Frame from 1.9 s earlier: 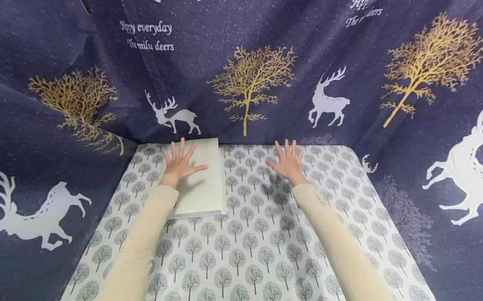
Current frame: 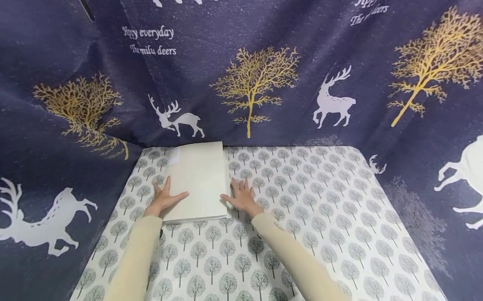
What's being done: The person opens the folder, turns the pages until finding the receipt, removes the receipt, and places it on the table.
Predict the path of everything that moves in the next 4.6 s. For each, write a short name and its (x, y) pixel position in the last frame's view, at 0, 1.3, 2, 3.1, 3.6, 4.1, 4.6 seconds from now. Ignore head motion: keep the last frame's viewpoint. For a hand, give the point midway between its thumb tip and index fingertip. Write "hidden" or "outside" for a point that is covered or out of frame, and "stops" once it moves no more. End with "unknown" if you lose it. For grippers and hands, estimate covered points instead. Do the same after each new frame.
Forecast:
cream document folder: (198, 181) (198, 182) (201, 181) (230, 180) (242, 182) (248, 184) (248, 185)
right hand: (226, 186) (224, 183) (225, 183) (254, 183) (267, 183) (274, 186) (274, 189)

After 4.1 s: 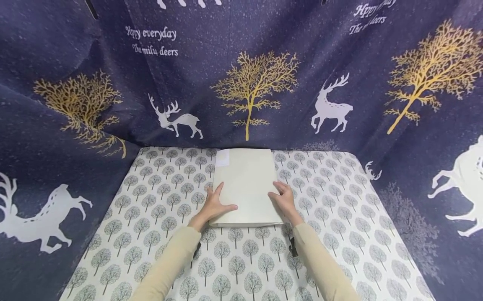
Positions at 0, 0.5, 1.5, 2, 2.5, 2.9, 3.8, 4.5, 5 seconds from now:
cream document folder: (245, 186) (245, 187) (246, 185) (246, 185) (245, 184) (245, 182) (242, 179) (235, 184) (230, 186)
left hand: (228, 194) (228, 195) (245, 214) (248, 213) (245, 210) (247, 208) (254, 195) (236, 187) (220, 186)

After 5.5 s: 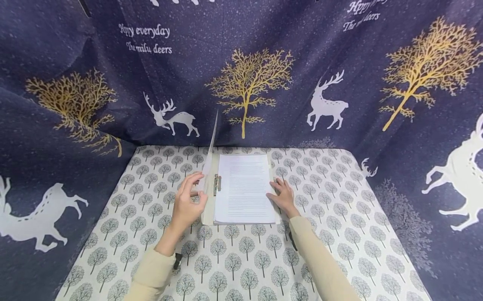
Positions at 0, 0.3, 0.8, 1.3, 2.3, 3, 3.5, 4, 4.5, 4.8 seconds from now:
cream document folder: (221, 184) (218, 184) (214, 185) stops
left hand: (201, 185) (190, 185) (173, 186) (157, 187) (138, 195) (145, 196) (180, 190) (205, 194) (214, 202) (215, 203)

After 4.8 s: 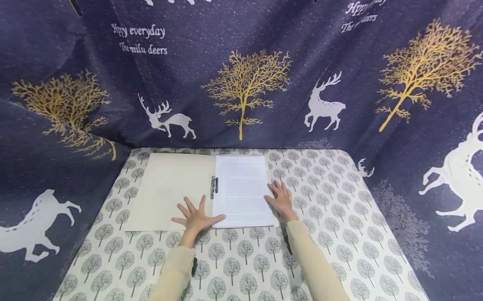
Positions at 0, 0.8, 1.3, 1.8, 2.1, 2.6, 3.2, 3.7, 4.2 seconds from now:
right hand: (266, 191) (268, 173) (264, 165) (258, 161) (256, 162) (256, 162) (256, 162) (260, 163) (260, 164)

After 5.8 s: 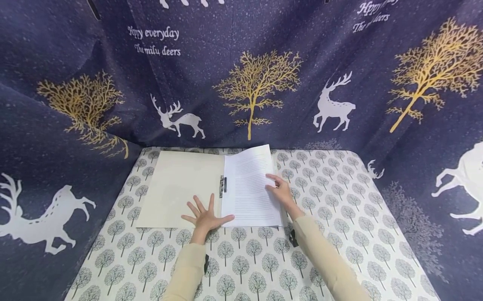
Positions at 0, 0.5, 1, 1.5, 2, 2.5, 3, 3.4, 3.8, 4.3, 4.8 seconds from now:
white printed page: (251, 186) (251, 186) (250, 185) (248, 183) (242, 180) (231, 179) (227, 180) (226, 178) (227, 177) (226, 178) (223, 181)
right hand: (266, 181) (265, 188) (262, 188) (258, 187) (244, 189) (235, 197) (228, 203) (225, 207) (228, 209) stops

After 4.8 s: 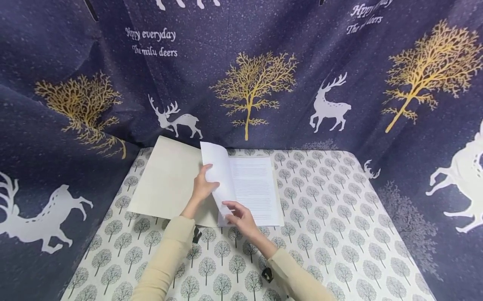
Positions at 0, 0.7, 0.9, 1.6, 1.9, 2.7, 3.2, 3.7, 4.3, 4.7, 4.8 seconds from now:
white printed page: (220, 181) (217, 187) (214, 188) (208, 189) stops
left hand: (213, 175) (206, 181) (202, 181) (195, 183) (197, 184) (198, 193) stops
right hand: (223, 211) (233, 204) (238, 202) (260, 182) (267, 181) (272, 176) (271, 170) (271, 164) (269, 162) stops

